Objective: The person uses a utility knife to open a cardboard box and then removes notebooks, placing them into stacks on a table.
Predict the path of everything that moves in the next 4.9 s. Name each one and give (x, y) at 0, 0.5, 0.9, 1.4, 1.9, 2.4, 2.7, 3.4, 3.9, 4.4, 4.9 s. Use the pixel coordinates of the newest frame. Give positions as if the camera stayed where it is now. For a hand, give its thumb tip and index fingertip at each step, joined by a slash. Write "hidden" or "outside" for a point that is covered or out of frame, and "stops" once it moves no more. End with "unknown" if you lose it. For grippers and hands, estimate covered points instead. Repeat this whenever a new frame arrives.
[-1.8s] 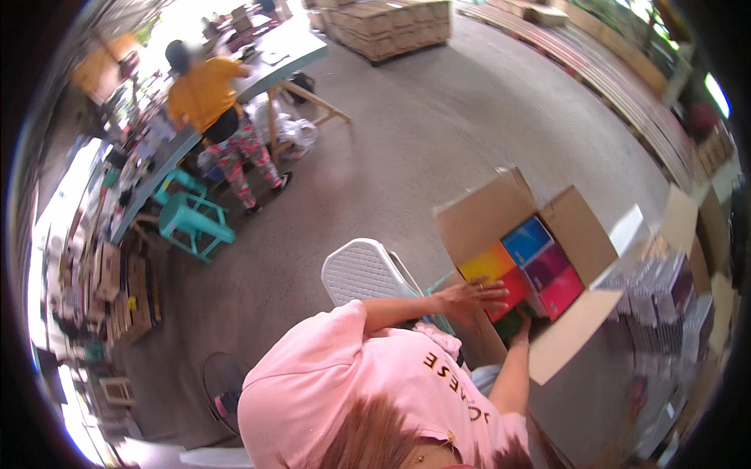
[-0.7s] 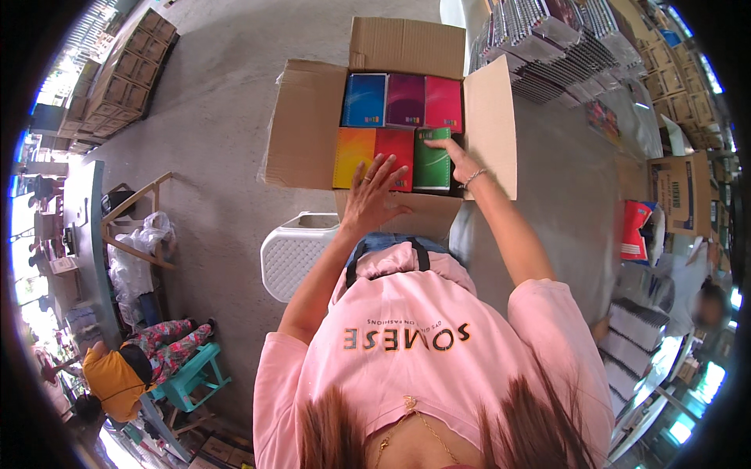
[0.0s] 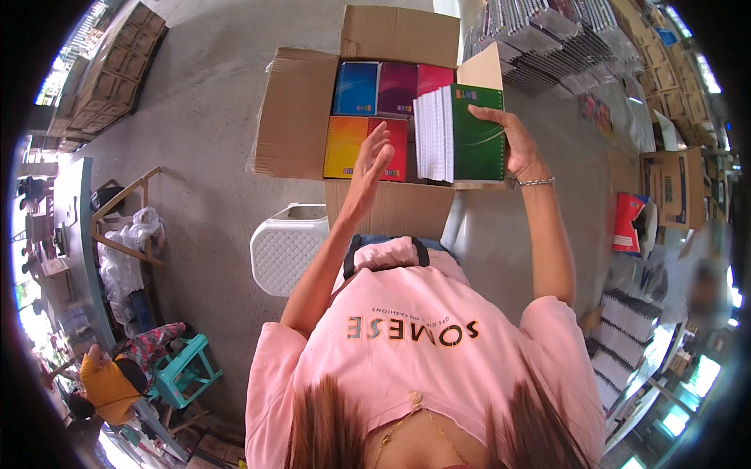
stack of green notebooks: (465, 134) (372, 160) (348, 174) (344, 185) (333, 194) (340, 196) (349, 194) (357, 194) (335, 192) (310, 209) (325, 206)
green notebook: hidden hidden hidden hidden hidden hidden hidden (408, 168) (442, 153) (435, 176) (414, 167)
left hand: (391, 154)/(384, 126) (346, 158)/(374, 141) (344, 162)/(370, 129) (341, 171)/(368, 130) (335, 184)/(369, 146) (338, 189)/(372, 153) (340, 188)/(374, 152) (344, 172)/(377, 147) (320, 167)/(359, 148) (294, 188)/(324, 164) (312, 181)/(351, 165)
right hand: (469, 111)/(458, 112) (410, 132)/(409, 118) (402, 175)/(400, 145) (402, 199)/(402, 160) (394, 220)/(394, 168) (416, 216)/(407, 182) (406, 216)/(403, 183) (428, 198)/(420, 160) (456, 154)/(468, 130) (421, 153)/(424, 151) (413, 148)/(414, 143)

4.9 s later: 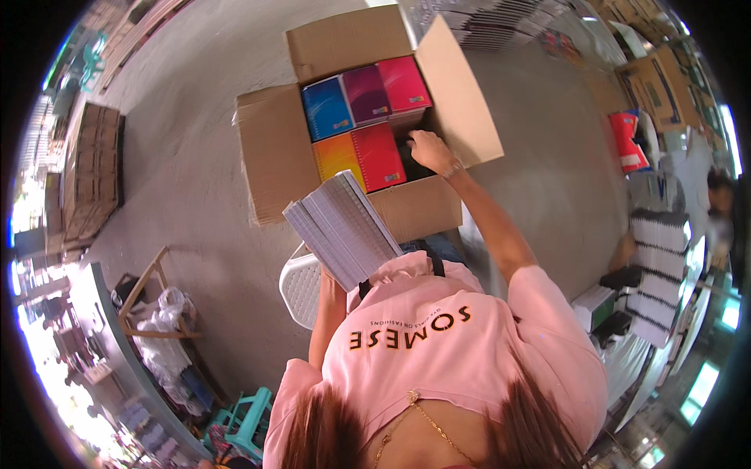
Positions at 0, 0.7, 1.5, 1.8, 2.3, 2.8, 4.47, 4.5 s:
stack of green notebooks: (341, 229) (574, 282) (606, 307) (614, 324) stops
stack of green notebooks: hidden hidden hidden (434, 160) (434, 160) (414, 165) stops
left hand: (322, 211)/(354, 183) (598, 284)/(583, 261) (622, 313)/(606, 285) (579, 285)/(581, 264) (401, 222)/(393, 170) (396, 214)/(383, 173) (392, 207)/(382, 171) (392, 207)/(383, 170)
right hand: (407, 144)/(405, 138) (586, 304)/(594, 290) (612, 326)/(611, 316) (627, 299)/(636, 298) (409, 153)/(412, 148) (403, 157)/(402, 160) (399, 159)/(394, 161) (400, 161)/(395, 160)

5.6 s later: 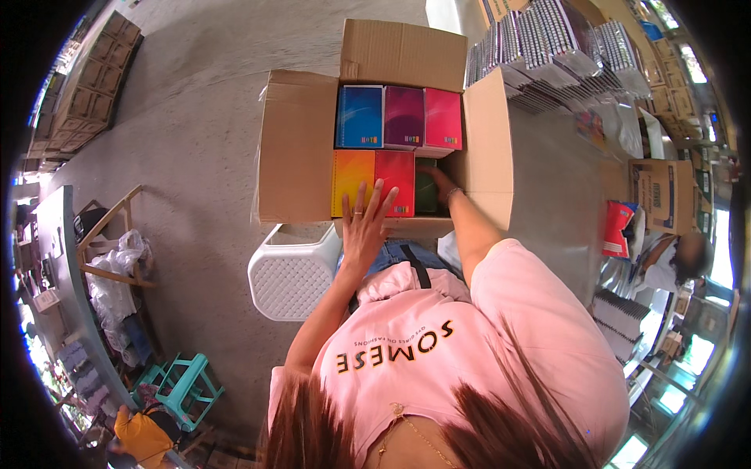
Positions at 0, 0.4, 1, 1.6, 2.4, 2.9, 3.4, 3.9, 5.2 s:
stack of green notebooks: (426, 188) (430, 189) (434, 185) (444, 183) (374, 223) (339, 235) hidden hidden (465, 256)
left hand: (387, 229)/(395, 189) (384, 230)/(391, 188) (390, 226)/(397, 187) (393, 232)/(397, 188) (296, 237)/(337, 204) (315, 219)/(346, 195) unknown
right hand: (418, 166)/(408, 170) (419, 166)/(412, 166) (430, 155)/(422, 158) (451, 149)/(444, 152) (348, 213)/(383, 185) (415, 187)/(415, 181) (403, 194)/(406, 193) (400, 177)/(403, 175) (511, 265)/(491, 248)

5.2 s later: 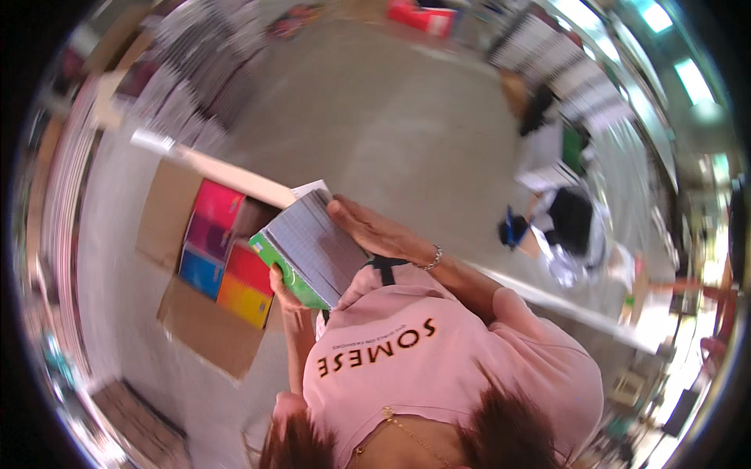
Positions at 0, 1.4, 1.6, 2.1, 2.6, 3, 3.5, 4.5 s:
stack of green notebooks: (310, 250) (585, 142) (573, 130) (585, 144) stops
left hand: (273, 265)/(296, 235) (598, 122)/(574, 127) (585, 124)/(559, 115) (485, 163)/(483, 157) (300, 296)/(249, 293) (301, 293)/(245, 306) (298, 296)/(246, 308) (293, 307)/(241, 318)
right hand: (331, 207)/(327, 209) (613, 147)/(589, 134) (586, 148)/(581, 133) (606, 133)/(601, 116) (269, 255)/(267, 223) (258, 255)/(268, 251) (255, 268)/(259, 262) (245, 287)/(270, 264)

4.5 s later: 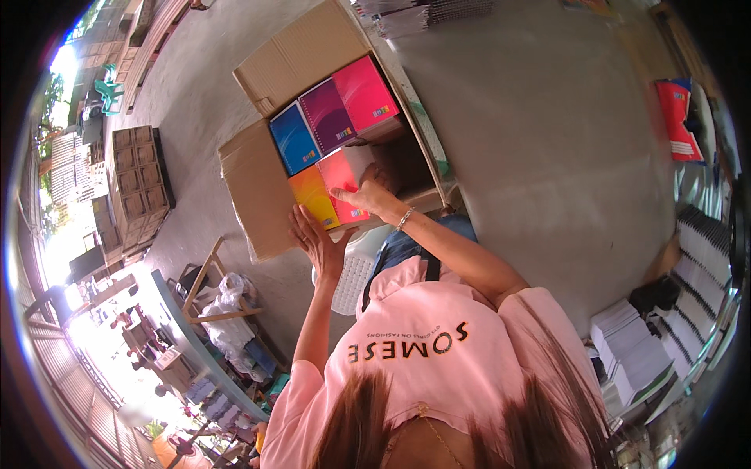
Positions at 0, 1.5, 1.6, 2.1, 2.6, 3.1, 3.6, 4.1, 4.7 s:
stack of red notebooks: (350, 183) (347, 186) (348, 187) (362, 240) (528, 309) (551, 306) (618, 315) (625, 311) (625, 305)
left hand: (355, 229)/(301, 207) (363, 227)/(318, 199) (363, 227)/(321, 196) (365, 229)/(320, 195) (516, 301)/(526, 212) (514, 309)/(564, 263) (616, 294)/(619, 263) (629, 303)/(628, 280) (644, 292)/(631, 251)
right hand: (327, 193)/(367, 177) (354, 175)/(355, 153) (356, 175)/(356, 150) (398, 213)/(382, 176) (537, 307)/(562, 259) (513, 311)/(572, 283) (602, 312)/(621, 306) (599, 319)/(591, 291) (600, 314)/(597, 297)

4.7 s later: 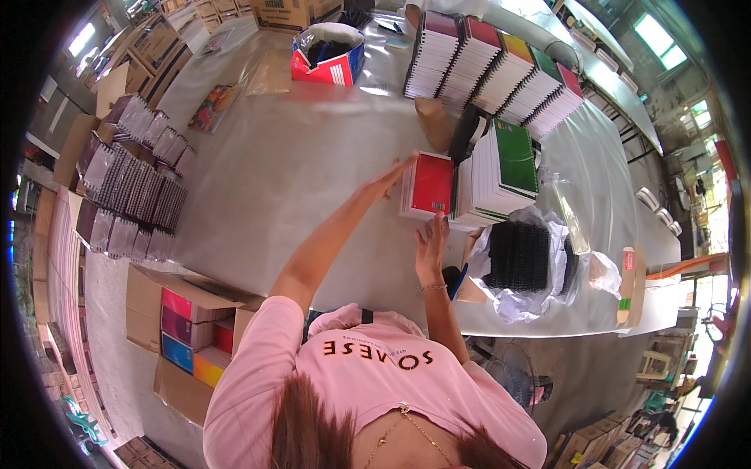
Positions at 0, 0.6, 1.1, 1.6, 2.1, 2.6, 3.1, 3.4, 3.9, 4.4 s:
stack of red notebooks: (223, 335) (223, 335) (223, 335) (223, 335) (223, 335) (223, 335) (245, 333) (242, 338) (244, 340) (255, 333)
left hand: (422, 160)/(404, 162) (434, 177)/(400, 167) (428, 176)/(425, 175) (429, 174)/(427, 177) (337, 225)/(347, 211) (259, 371)/(222, 363) (263, 363)/(231, 360) (263, 366)/(234, 363) (263, 367)/(233, 366) unknown
right hand: (441, 217)/(439, 213) (457, 209)/(444, 201) (431, 212)/(442, 190) (437, 214)/(454, 195) (356, 252)/(353, 244) (233, 340)/(236, 318) (249, 341)/(252, 337) (246, 352)/(254, 345) (245, 355)/(255, 348) (274, 323)/(260, 335)

